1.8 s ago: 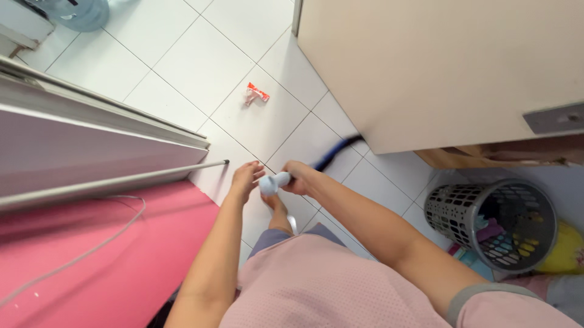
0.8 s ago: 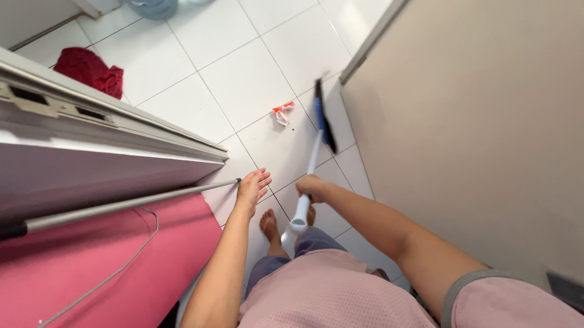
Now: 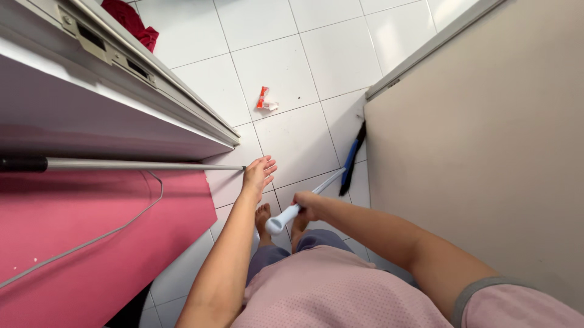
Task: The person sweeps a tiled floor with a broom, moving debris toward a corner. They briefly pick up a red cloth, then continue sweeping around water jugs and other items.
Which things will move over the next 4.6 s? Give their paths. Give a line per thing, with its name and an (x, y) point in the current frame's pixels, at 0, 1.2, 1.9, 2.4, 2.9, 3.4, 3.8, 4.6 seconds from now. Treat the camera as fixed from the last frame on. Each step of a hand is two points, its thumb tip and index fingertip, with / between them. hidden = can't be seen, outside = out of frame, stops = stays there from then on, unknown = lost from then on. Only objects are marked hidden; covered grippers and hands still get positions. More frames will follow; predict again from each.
blue broom with black bristles: (328, 180) (326, 188) (297, 151) (377, 263) (410, 300) (434, 321) outside outside
beige door with metal handle: (479, 159) (479, 159) (479, 159) (479, 159) (479, 159) (531, 219) (491, 236) (392, 245)
left hand: (263, 160)/(270, 157) (260, 164)/(267, 163) (243, 175)/(248, 174) (370, 262)/(384, 253) (411, 301)/(420, 302) (440, 327)/(435, 318) outside outside
right hand: (293, 200)/(292, 201) (293, 203)/(292, 205) (300, 181)/(312, 183) (389, 306)/(386, 311) outside outside/(540, 323) outside/(511, 322) outside

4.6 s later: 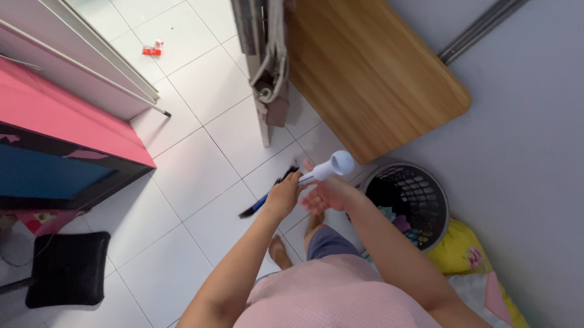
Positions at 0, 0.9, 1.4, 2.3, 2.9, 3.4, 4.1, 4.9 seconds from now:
blue broom with black bristles: (292, 184) (337, 155) (326, 149) (257, 118) (245, 19) (244, 42) (224, 2) (261, 46)
left hand: (304, 186)/(299, 179) (309, 180)/(305, 167) (307, 157)/(307, 150) (241, 92)/(246, 90) (221, 50)/(223, 51) (221, 48)/(224, 49) (213, 50)/(217, 52) (197, 54)/(171, 52)
right hand: (309, 164)/(301, 192) (340, 179)/(339, 180) (343, 170)/(344, 172) (270, 129)/(268, 136) (241, 32)/(241, 35) (251, 44)/(253, 51) (229, 13)/(231, 16) (282, 47)/(280, 56)

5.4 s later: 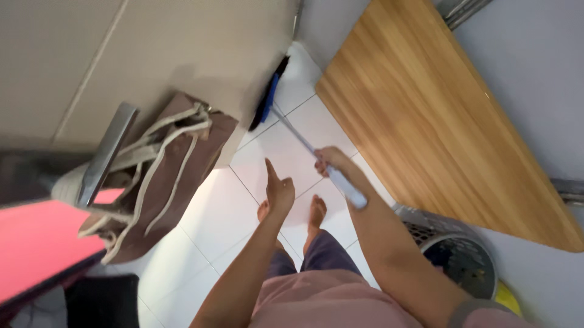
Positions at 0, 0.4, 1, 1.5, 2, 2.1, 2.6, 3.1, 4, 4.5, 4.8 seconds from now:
blue broom with black bristles: (302, 139) (326, 188) (299, 118) (326, 204) (311, 140) (307, 116) (303, 102) (322, 172) (317, 145) (323, 255) (348, 206)
left hand: (287, 180)/(263, 160) (294, 174)/(282, 151) (286, 157)/(277, 142) (309, 169)/(302, 154) (282, 158)/(270, 140) (280, 154)/(271, 137) (294, 138)/(285, 123) (311, 148)/(307, 131) (254, 179)/(248, 167) (315, 228)/(311, 213) (306, 236)/(302, 221)
right hand: (316, 151)/(316, 157) (346, 208)/(346, 216) (303, 132)/(305, 138) (336, 222)/(335, 221) (321, 163)/(321, 170) (316, 136)/(318, 143) (308, 114)/(313, 124) (325, 180)/(325, 185) (319, 176)/(320, 176) (337, 282)/(332, 266) (355, 241)/(357, 225)

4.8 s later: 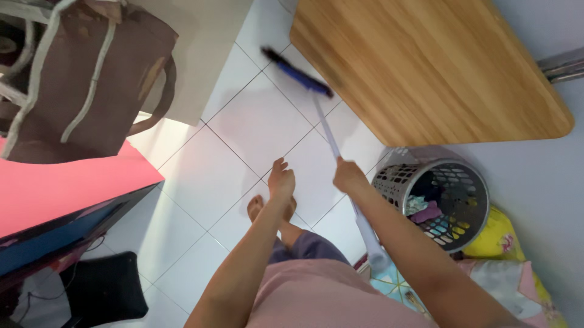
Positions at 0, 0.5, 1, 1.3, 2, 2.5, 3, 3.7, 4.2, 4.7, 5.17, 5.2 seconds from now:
blue broom with black bristles: (330, 139) (321, 171) (318, 157) (313, 131) (319, 229) (382, 224) (329, 238) (331, 224) (205, 240) (134, 245) (104, 214) (105, 212)
beige door with metal handle: (201, 46) (201, 46) (201, 46) (201, 46) (201, 46) (201, 46) (201, 46) (201, 46) (201, 46) (201, 46) outside outside
left hand: (287, 173)/(281, 159) (278, 182)/(273, 168) (278, 180)/(274, 166) (264, 193)/(259, 180) (312, 190)/(314, 178) (332, 227)/(333, 215) (319, 226)/(318, 213) (281, 269)/(280, 245) (151, 281)/(163, 289) (80, 243)/(93, 249) (63, 160)/(77, 175) (62, 158)/(76, 173)
right hand: (342, 175)/(342, 159) (334, 204)/(332, 191) (330, 186)/(329, 168) (311, 158)/(312, 150) (332, 256)/(329, 242) (383, 259)/(385, 235) (340, 264)/(333, 238) (305, 237)/(306, 237) (191, 245)/(193, 242) (134, 219)/(156, 226) outside outside

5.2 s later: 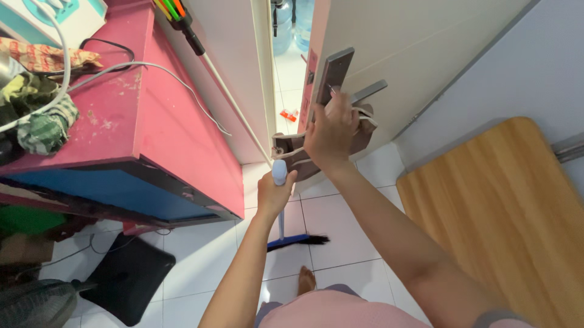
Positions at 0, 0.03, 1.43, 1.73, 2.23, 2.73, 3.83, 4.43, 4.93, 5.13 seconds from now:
blue broom with black bristles: (282, 217) (282, 215) (319, 246) (358, 261) (373, 272) (293, 301) (297, 307) (368, 269) (360, 246) (323, 274)
beige door with metal handle: (397, 59) (397, 58) (435, 180) (479, 194) stops
left hand: (294, 174)/(286, 186) (293, 172)/(286, 184) (374, 229)/(362, 231) (424, 279)/(438, 267) (367, 262)/(366, 246) (280, 278)/(280, 268) (273, 299)/(269, 291) (312, 265)/(308, 262) (309, 251)/(303, 246) (309, 247)/(306, 243)
right hand: (315, 123)/(318, 106) (321, 121)/(324, 105) (363, 255)/(371, 246) (394, 262)/(372, 262) (387, 295)/(388, 294) (299, 318)/(303, 318) (310, 313)/(314, 312) (391, 284)/(393, 283) (374, 266)/(377, 261) (337, 284)/(338, 285)

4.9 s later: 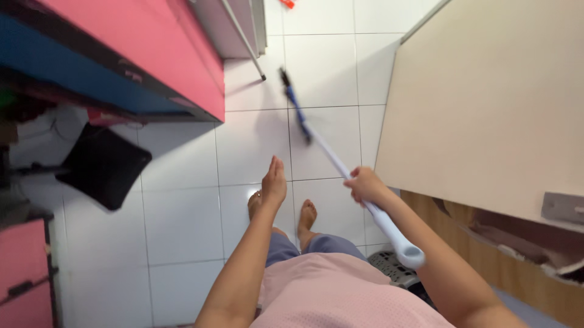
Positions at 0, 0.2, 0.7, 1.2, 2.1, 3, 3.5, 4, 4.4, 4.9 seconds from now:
blue broom with black bristles: (336, 161) (293, 184) (321, 189) (327, 101) (300, 213) (264, 128) (304, 151) (338, 247) (333, 227) (308, 118)
left hand: (280, 160)/(275, 155) (280, 156)/(279, 152) (287, 144)/(286, 144) (281, 116)/(279, 121) (294, 177)/(283, 183) (250, 99)/(256, 113) (271, 125)/(276, 137) (329, 201)/(325, 209) (312, 157)/(311, 163) (280, 105)/(280, 111)
right hand: (347, 182)/(352, 178) (305, 195)/(307, 197) (326, 221)/(331, 219) (323, 129)/(323, 129) (281, 211)/(277, 216) (227, 109)/(228, 110) (271, 165)/(273, 171) (312, 231)/(308, 234) (294, 212)/(292, 213) (280, 130)/(280, 132)

